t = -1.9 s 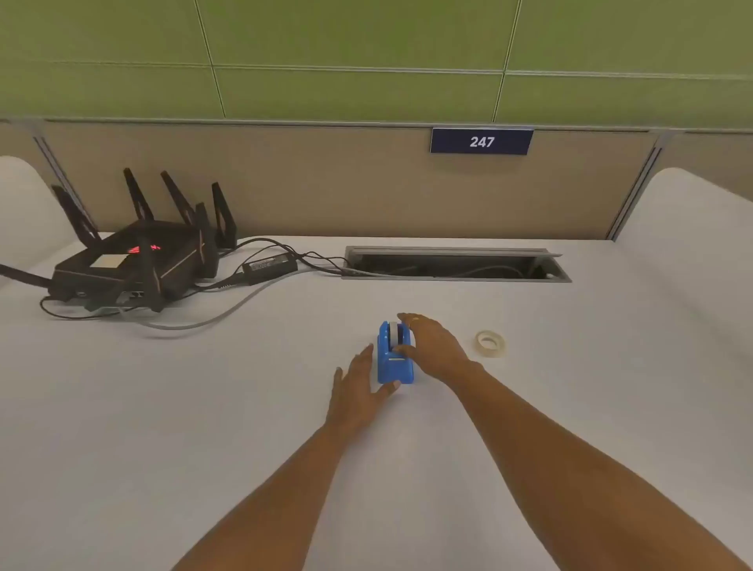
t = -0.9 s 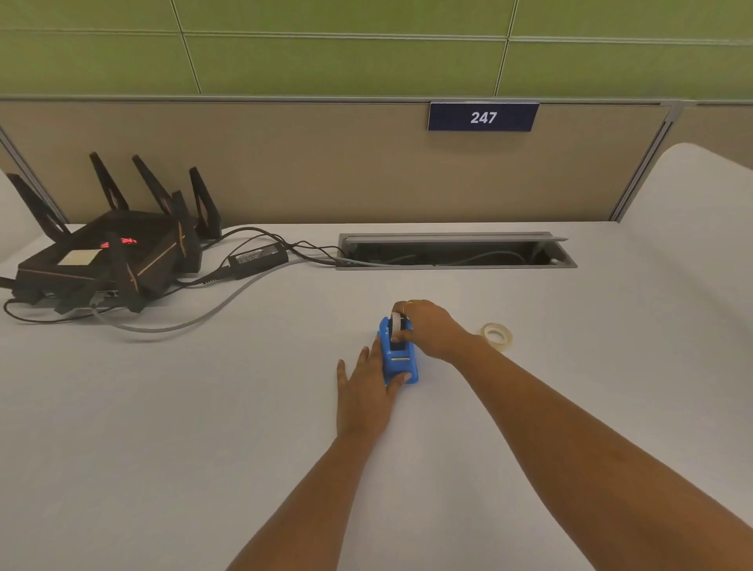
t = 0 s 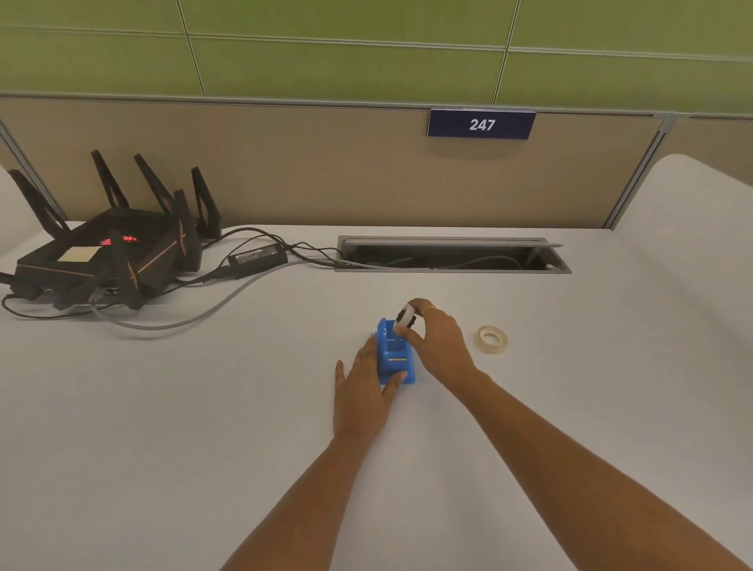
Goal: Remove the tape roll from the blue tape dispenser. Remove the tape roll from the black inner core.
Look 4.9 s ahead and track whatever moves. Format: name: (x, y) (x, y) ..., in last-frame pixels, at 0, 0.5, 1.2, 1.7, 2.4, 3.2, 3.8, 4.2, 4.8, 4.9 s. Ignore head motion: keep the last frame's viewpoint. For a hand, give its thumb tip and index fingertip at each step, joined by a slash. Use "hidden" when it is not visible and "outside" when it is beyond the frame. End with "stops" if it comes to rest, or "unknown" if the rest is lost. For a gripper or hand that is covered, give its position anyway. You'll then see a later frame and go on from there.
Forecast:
white tape roll: (407, 316) (408, 394) (392, 436) (393, 440) (395, 442) (401, 440) (394, 450) stops
black inner core: (402, 316) (401, 389) (392, 437) (392, 440) (394, 443) (391, 433) (384, 443) stops
left hand: (399, 365)/(373, 332) (400, 417)/(392, 374) (387, 447)/(393, 421) (384, 449)/(393, 436) (380, 443)/(385, 418) (378, 443)/(380, 418) (380, 450)/(393, 435) (379, 447)/(390, 428) (379, 450)/(384, 430) (379, 451)/(384, 430)
right hand: (395, 325)/(404, 311) (392, 396)/(401, 374) (397, 445)/(393, 417) (395, 447)/(395, 423) (398, 448)/(391, 429) (387, 456)/(400, 427) (385, 466)/(389, 425) stops

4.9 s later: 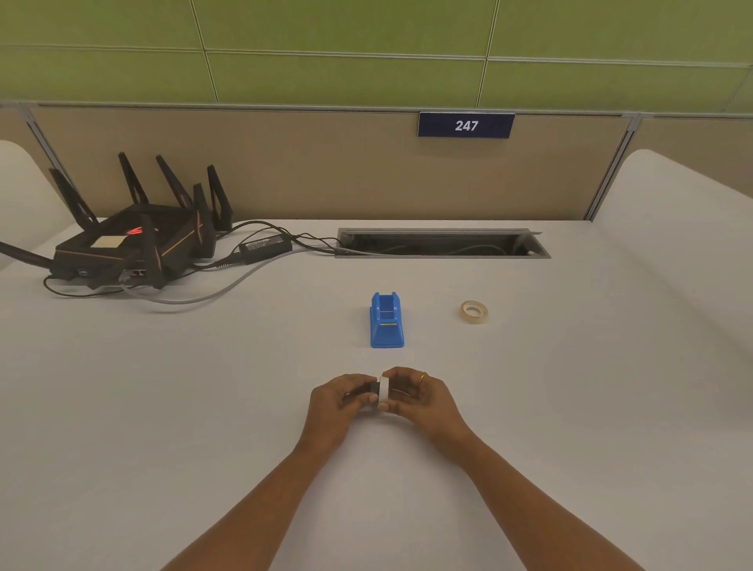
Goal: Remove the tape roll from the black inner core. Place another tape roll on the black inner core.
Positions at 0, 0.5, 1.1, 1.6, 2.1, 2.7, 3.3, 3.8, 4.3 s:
white tape roll: (384, 393) (387, 386) (427, 349) (428, 326) stops
black inner core: (373, 389) (375, 386) (364, 364) (358, 345) (359, 347) (360, 349) (363, 373) (369, 386) (369, 390)
beige tape roll: (473, 312) (473, 312) (473, 312) (473, 312) (467, 316) (459, 320) (407, 364) (386, 389) (381, 392)
left hand: (371, 396)/(375, 380) (367, 391)/(376, 375) (365, 376)/(360, 357) (360, 354)/(355, 337) (363, 356)/(357, 340) (363, 357)/(358, 341) (364, 384)/(363, 365) (369, 396)/(367, 378) (373, 401)/(374, 381)
right hand: (377, 407)/(382, 378) (382, 399)/(382, 373) (416, 355)/(424, 340) (420, 333)/(426, 314) (457, 311)/(456, 299) (462, 326)/(461, 308) (402, 359)/(402, 346) (379, 378)/(379, 368) (373, 388)/(377, 373)

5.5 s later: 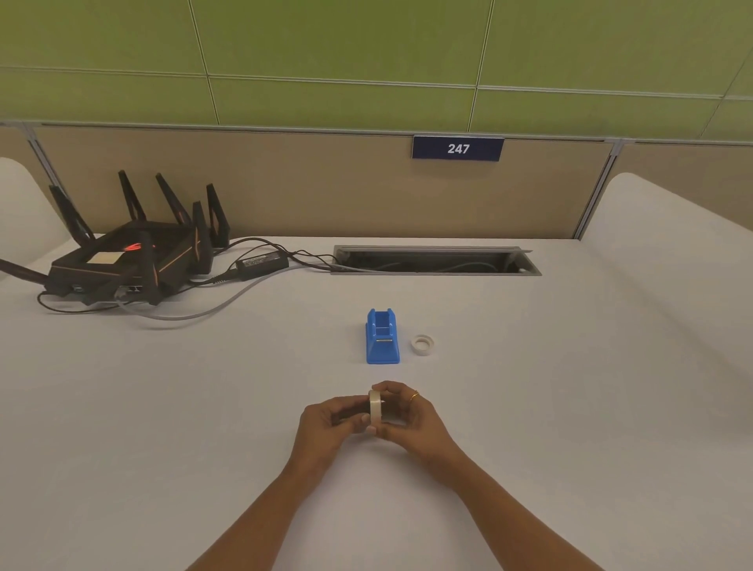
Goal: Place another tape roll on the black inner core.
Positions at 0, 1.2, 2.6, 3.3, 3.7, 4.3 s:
left hand: (368, 417)/(374, 396) (363, 422)/(356, 390) (366, 421)/(366, 402) (360, 414)/(363, 403) (353, 404)/(364, 395) (360, 407)/(368, 396)
right hand: (366, 429)/(370, 390) (358, 423)/(370, 393) (364, 418)/(368, 402) (362, 425)/(365, 409) (362, 431)/(366, 381) (362, 423)/(372, 384)

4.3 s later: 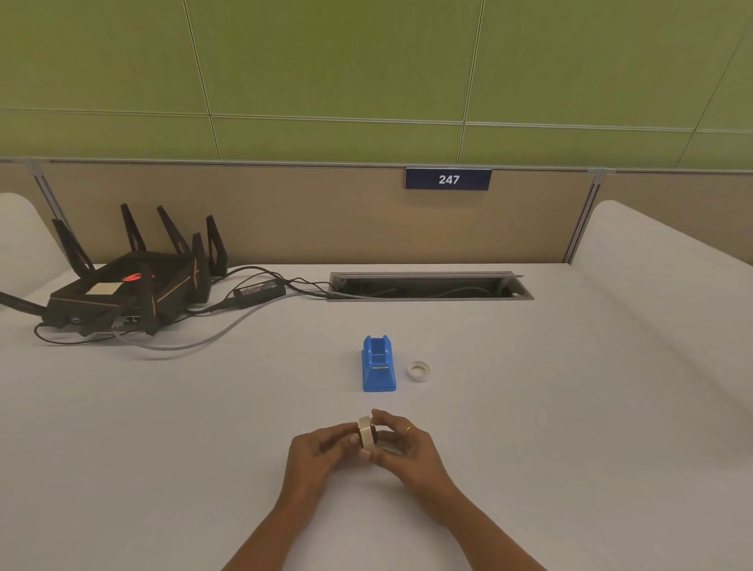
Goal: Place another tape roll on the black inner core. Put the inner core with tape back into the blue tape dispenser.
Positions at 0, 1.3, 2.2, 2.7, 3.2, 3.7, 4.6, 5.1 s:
black inner core: (365, 434) (371, 416) (374, 337) (373, 342) (375, 343) (374, 343) (373, 340) (374, 347)
beige tape roll: (367, 433) (375, 415) (379, 336) (379, 340) (378, 342) (378, 341) (378, 339) (379, 346)
left hand: (357, 437)/(364, 426) (359, 419)/(357, 403) (392, 379)/(363, 333) stops
right hand: (359, 453)/(368, 413) (365, 433)/(376, 393) (371, 342)/(376, 319) (374, 347)/(375, 325) (375, 346)/(376, 324) (374, 346)/(375, 324) (373, 345)/(372, 332) (376, 356)/(373, 332)

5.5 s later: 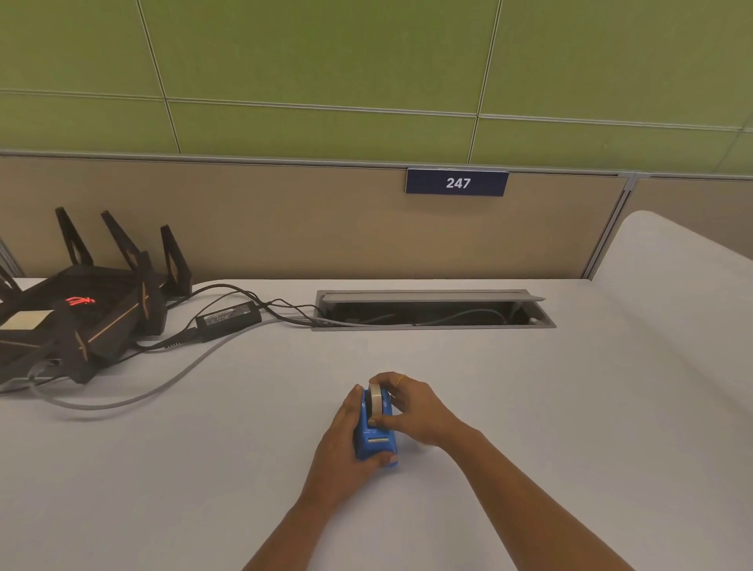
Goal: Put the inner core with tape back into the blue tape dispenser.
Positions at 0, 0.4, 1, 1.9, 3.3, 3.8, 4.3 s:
left hand: (397, 449)/(356, 382) (396, 449)/(354, 386) (403, 451)/(376, 375) (400, 451)/(375, 382) stops
right hand: (369, 419)/(370, 380) (366, 398)/(369, 377) (368, 403)/(373, 378) (375, 399)/(377, 387) (372, 410)/(378, 383) (373, 402)/(378, 381) (371, 411)/(378, 384)

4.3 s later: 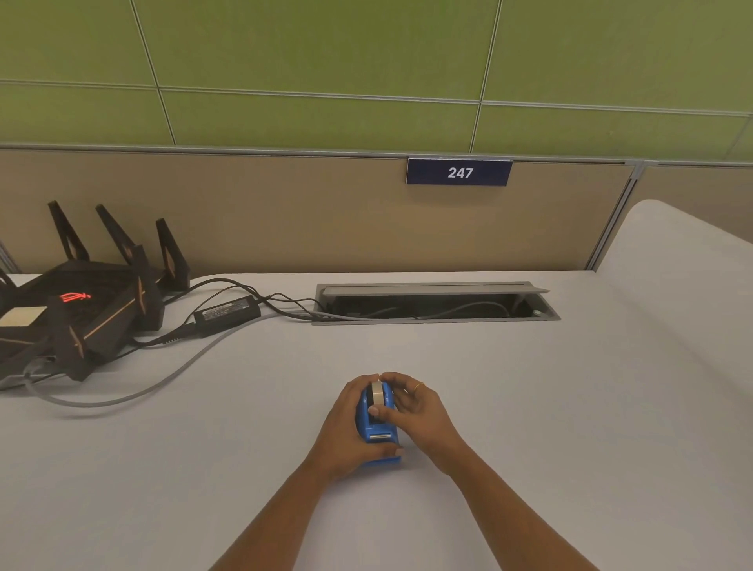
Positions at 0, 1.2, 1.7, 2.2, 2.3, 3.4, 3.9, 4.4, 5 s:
right hand: (373, 407)/(380, 379) (378, 400)/(381, 378) (376, 404)/(380, 380) (373, 407)/(379, 379) (372, 410)/(380, 379) (371, 413)/(383, 374) (382, 401)/(379, 391) (382, 404)/(378, 401) (379, 416)/(376, 416)

